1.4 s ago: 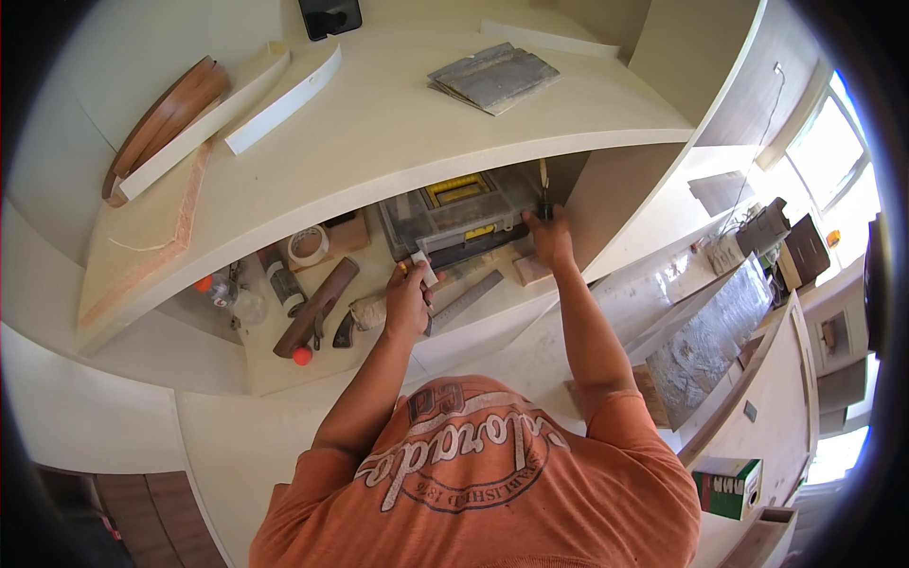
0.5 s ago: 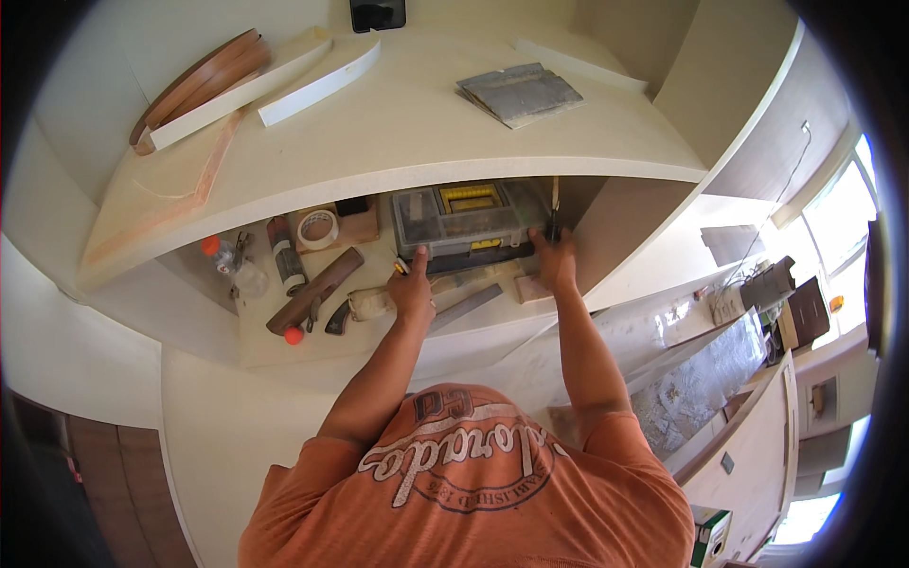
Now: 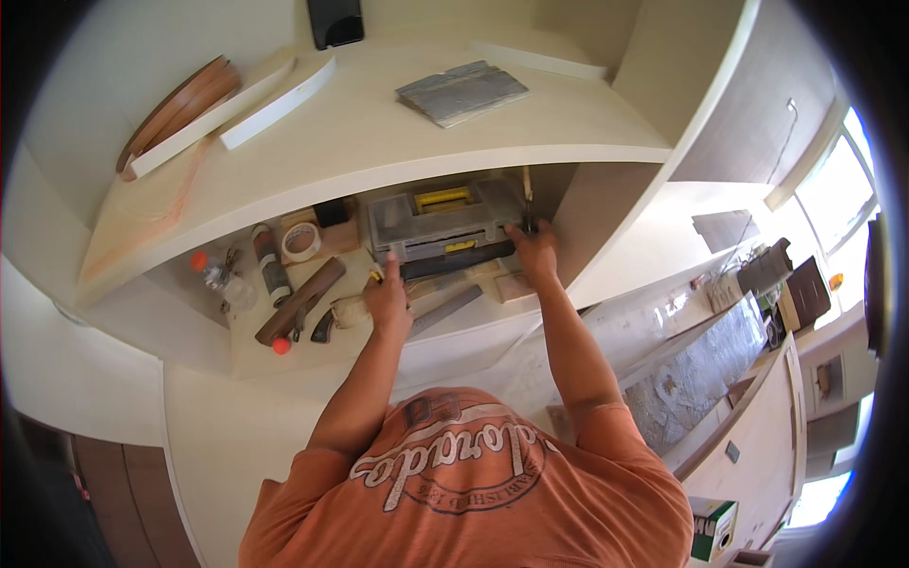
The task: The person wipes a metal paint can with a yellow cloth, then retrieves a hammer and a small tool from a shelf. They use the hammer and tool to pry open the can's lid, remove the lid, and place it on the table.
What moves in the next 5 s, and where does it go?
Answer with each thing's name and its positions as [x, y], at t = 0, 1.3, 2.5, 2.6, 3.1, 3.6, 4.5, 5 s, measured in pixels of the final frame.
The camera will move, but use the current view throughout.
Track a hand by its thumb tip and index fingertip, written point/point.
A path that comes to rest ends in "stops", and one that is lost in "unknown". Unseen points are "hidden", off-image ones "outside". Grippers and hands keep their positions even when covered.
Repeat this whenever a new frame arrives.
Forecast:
grey toolbox with yellow latch: [446, 227] [450, 224] [440, 232] [439, 229] [432, 228] [428, 227] [408, 230] [408, 230]
black-handled chisel: [528, 206] hidden [525, 213] [518, 212] [522, 197] [508, 208] [535, 207] [506, 301]
black and yellow pencil: [376, 275] [484, 241] [423, 280] [411, 278] [346, 275] stops
hand saw with wrapped blade: [352, 311] [352, 311] [352, 311] [352, 311] [352, 311] [352, 311] [370, 305] [343, 279]
left hand: [391, 254]/[396, 274] [489, 246]/[488, 236] [414, 294]/[416, 278] [397, 293]/[401, 280] [339, 287]/[339, 273] [415, 259]/[402, 221] [333, 332]/[323, 311] [282, 303]/[273, 287]
right hand: [509, 227]/[528, 226] [496, 181]/[514, 163] [514, 234]/[532, 226] [511, 237]/[529, 227] [511, 218]/[530, 214] [500, 229]/[519, 224] [517, 227]/[528, 225] [479, 321]/[485, 327]

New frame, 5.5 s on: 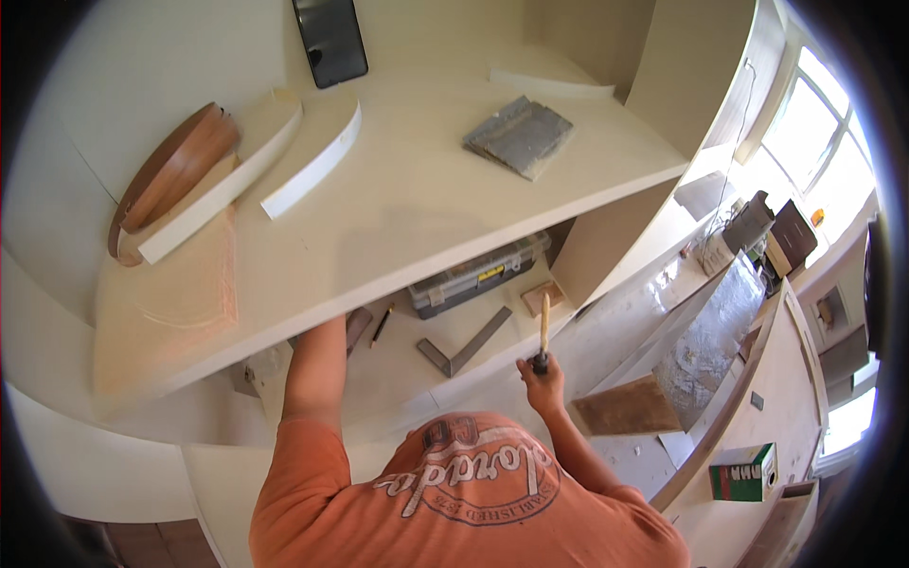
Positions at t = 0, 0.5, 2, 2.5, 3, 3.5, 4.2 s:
black-handled chisel: [543, 341] [579, 362] [520, 256] hidden hidden hidden hidden
metal try square: [472, 346] [472, 346] [472, 346] [472, 346] [470, 345] [453, 342] hidden
left hand: [362, 258]/[348, 245] [377, 248]/[362, 232] unknown
right hand: [520, 363]/[530, 367] [556, 379]/[563, 388] [509, 287]/[513, 269] [446, 240]/[448, 237] [460, 380]/[442, 356] [461, 354]/[443, 347] [459, 240]/[443, 230]

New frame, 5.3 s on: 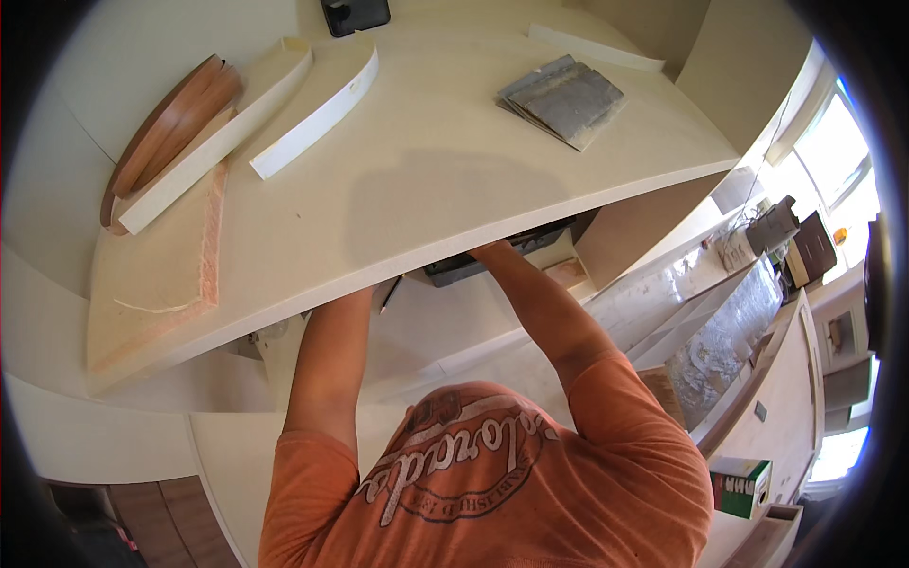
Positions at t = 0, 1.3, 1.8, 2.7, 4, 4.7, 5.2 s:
grey toolbox with yellow latch: [490, 253] [490, 254] [484, 250] [518, 261] [494, 235] hidden hidden
left hand: [395, 219]/[367, 193] [438, 332]/[431, 317] [443, 372]/[440, 361] [537, 348]/[544, 345] [431, 243]/[435, 212] [405, 203]/[399, 174] [390, 188]/[380, 162]
right hand: [449, 215]/[445, 202] [509, 235]/[520, 221] [510, 248]/[523, 225] [560, 444]/[561, 437] [531, 342]/[537, 330] [539, 215]/[536, 208] [544, 206]/[540, 199]

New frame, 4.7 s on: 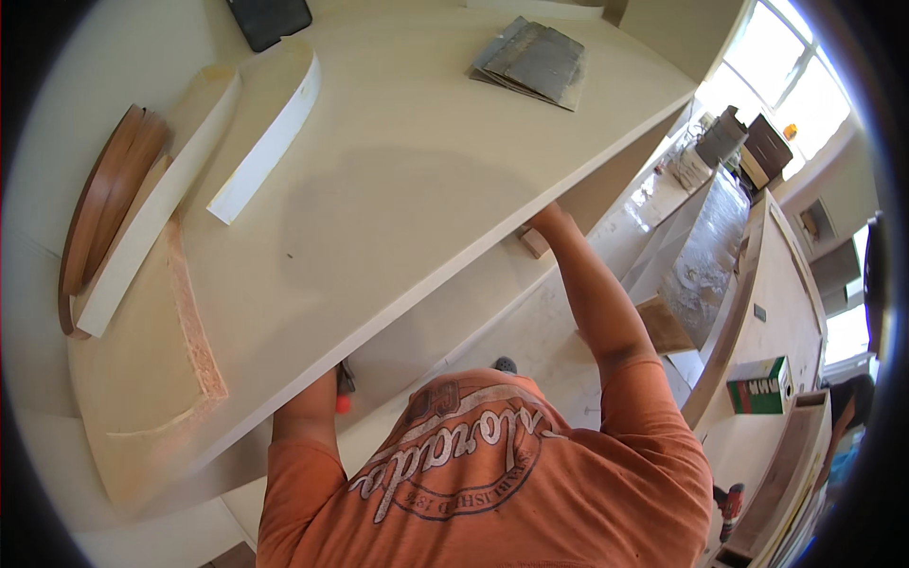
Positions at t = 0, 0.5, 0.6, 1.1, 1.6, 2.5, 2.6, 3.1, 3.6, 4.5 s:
grey toolbox with yellow latch: hidden hidden hidden hidden hidden [468, 223] [468, 217] [459, 202] stops
cream-handled pliers: hidden hidden hidden hidden hidden [515, 280] [530, 305] [567, 417] [584, 563] outside
left hand: [367, 210]/[352, 183] [347, 199]/[329, 176] [347, 198]/[329, 175] [346, 199]/[327, 176] [358, 209]/[338, 186] [407, 267]/[397, 231] [414, 270]/[403, 234] [524, 411]/[529, 392] [586, 545]/[579, 560] outside
right hand: [504, 186]/[498, 179] [505, 175]/[499, 170] [511, 173]/[504, 167] [488, 186]/[482, 178] [496, 173]/[491, 163] [532, 293]/[528, 284] [544, 318]/[540, 312] [570, 435]/[568, 425] outside outside

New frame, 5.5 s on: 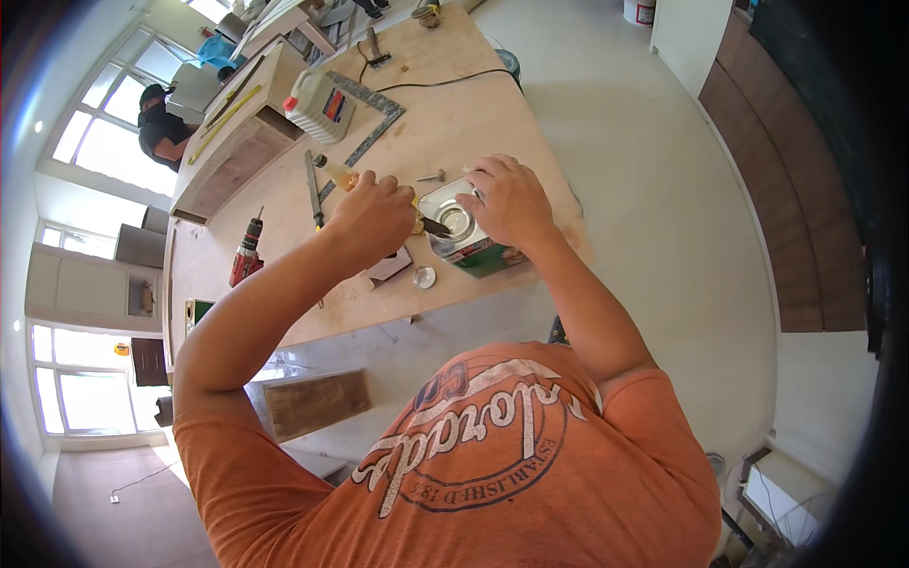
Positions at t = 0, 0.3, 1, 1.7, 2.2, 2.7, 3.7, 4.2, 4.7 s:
cream-handled pliers: [428, 224] [439, 225] [402, 207] [390, 375] [391, 406] [406, 551] outside stops
left hand: [394, 227]/[389, 225] [396, 231]/[395, 225] [376, 232]/[366, 227] [412, 382]/[411, 389] [420, 391]/[426, 398] [419, 533]/[426, 536] outside outside outside
right hand: [466, 197]/[473, 177] [464, 198]/[473, 178] [472, 188]/[474, 180] [484, 192]/[485, 178] [392, 295]/[396, 293] [369, 341]/[367, 339] [347, 417]/[345, 415] [334, 554]/[334, 552] outside

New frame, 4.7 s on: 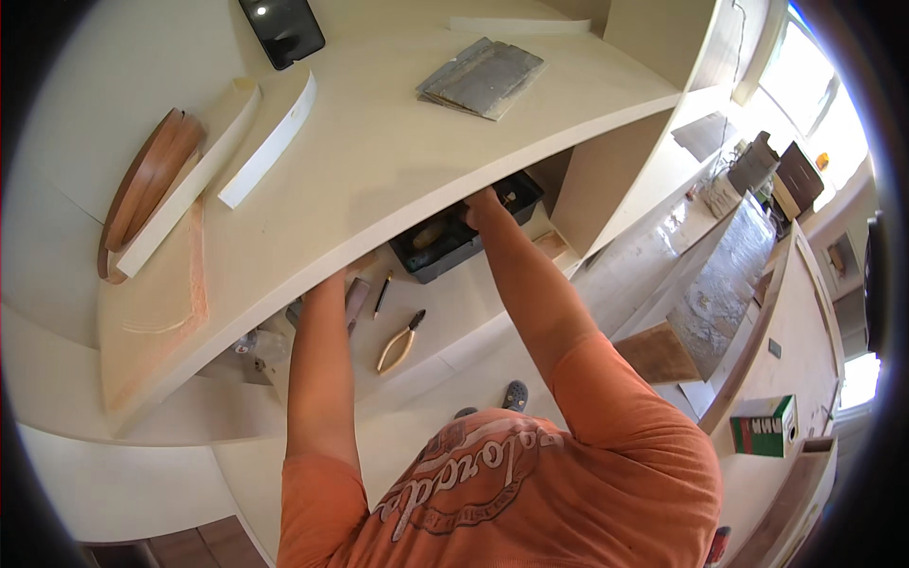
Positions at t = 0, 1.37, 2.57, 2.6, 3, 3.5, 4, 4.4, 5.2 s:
grey toolbox with yellow latch: [457, 230] [473, 244] [454, 242] [454, 242] [465, 229] stops
wooden-handled claw hammer: hidden [566, 224] [540, 231] [541, 233] [556, 260] [541, 451] [504, 541] [491, 490] outside
green-handled screwdriver: hidden hidden hidden hidden [498, 349] [526, 401] [503, 532] outside outside
left hand: [381, 204]/[366, 188] [419, 259]/[412, 253] [485, 193]/[480, 182] [485, 195]/[479, 185] [483, 358]/[478, 346] [514, 408]/[525, 402] [540, 522]/[543, 530] [510, 497]/[509, 494] outside
right hand: [460, 174]/[456, 174] [532, 187]/[521, 187] [514, 193]/[509, 196] [513, 195]/[508, 197] [544, 240]/[539, 240] [532, 431]/[555, 408] [470, 542]/[489, 540] outside outside

